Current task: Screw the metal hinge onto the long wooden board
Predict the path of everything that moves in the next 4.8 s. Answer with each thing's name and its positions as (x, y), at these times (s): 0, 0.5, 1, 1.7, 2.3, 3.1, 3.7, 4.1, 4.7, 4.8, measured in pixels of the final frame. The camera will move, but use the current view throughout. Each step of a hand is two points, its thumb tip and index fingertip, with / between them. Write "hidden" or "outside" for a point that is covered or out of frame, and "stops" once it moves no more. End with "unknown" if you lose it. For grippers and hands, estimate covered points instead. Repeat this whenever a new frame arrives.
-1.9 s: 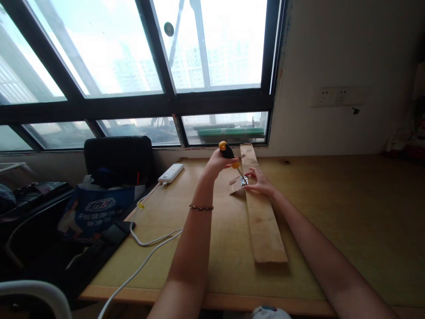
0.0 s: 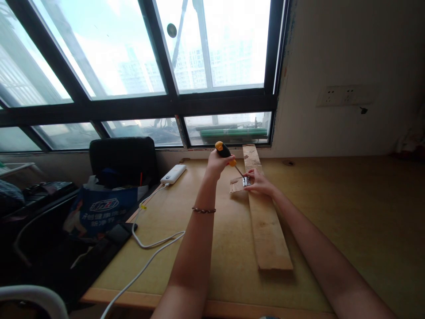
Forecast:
yellow and black screwdriver: (228, 157) (229, 158) (230, 160) (232, 155) (236, 156) (243, 156) (250, 157) (289, 215) (319, 210) (320, 209)
left hand: (238, 157)/(229, 154) (237, 160)/(232, 156) (237, 163)/(237, 160) (240, 159)/(238, 155) (244, 160)/(242, 156) (253, 159)/(244, 153) (256, 165)/(259, 155) (284, 212)/(300, 208) (252, 197)/(251, 193) (250, 196)/(250, 195)

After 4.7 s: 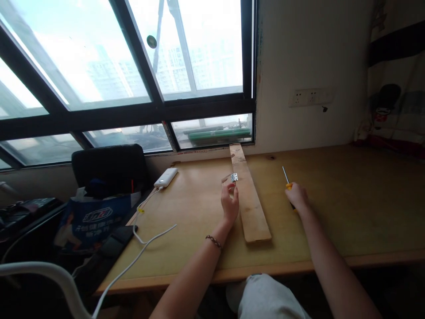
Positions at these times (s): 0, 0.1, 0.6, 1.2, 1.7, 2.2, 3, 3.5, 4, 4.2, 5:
yellow and black screwdriver: (292, 193) (293, 192) (299, 193) stops
metal hinge with small wooden flap: (229, 181) (229, 181) (228, 180) (228, 180) (228, 181) (228, 180) (226, 181) (226, 178) (229, 174) (230, 172) (241, 175)
left hand: (237, 189)/(237, 185) (236, 188)/(236, 187) (233, 188)/(233, 189) (235, 188)/(234, 190) (232, 188)/(230, 189) (229, 189)/(229, 185) (229, 189)/(225, 182) (230, 190)/(224, 180) unknown
right hand: (288, 190)/(288, 187) (292, 191)/(293, 188) (297, 193)/(296, 192) (283, 188)/(275, 181) (276, 189)/(270, 187) (265, 187)/(260, 185) (248, 185)/(245, 179) (248, 185)/(245, 180) (248, 185)/(244, 180) (248, 185)/(245, 180) (252, 181)/(251, 173)

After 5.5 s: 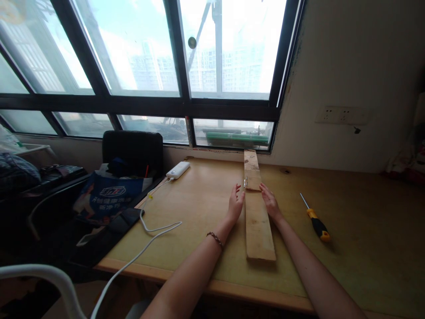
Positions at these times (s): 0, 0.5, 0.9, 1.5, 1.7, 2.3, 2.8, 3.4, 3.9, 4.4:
metal hinge with small wooden flap: (252, 183) (252, 183) (252, 183) (252, 183) (252, 183) (252, 183) (253, 182) (252, 178) (239, 178) (236, 182)
left hand: (245, 193)/(241, 184) (245, 193)/(241, 185) (244, 193)/(241, 185) (238, 191)/(239, 189) (238, 191)/(239, 189) (241, 192)/(239, 186) (255, 200)/(255, 190) (253, 198)/(252, 189) (242, 191)/(241, 185) (235, 192)/(238, 187)

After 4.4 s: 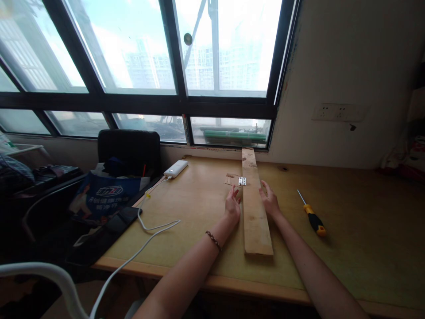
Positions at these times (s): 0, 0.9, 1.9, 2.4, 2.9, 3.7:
long wooden board: (254, 201) (254, 201) (253, 201) (254, 201) (293, 193) (343, 168)
metal hinge with small wooden flap: (234, 180) (235, 183) (236, 184) (237, 183) (268, 173) (322, 155)
left hand: (233, 189)/(236, 184) (231, 190)/(235, 189) (249, 202)/(248, 196) (248, 204)/(246, 196) (289, 206)/(284, 193) (342, 188)/(333, 179)
right hand: (260, 189)/(261, 181) (260, 189)/(261, 183) (257, 194)/(255, 199) (258, 193)/(251, 197) unknown

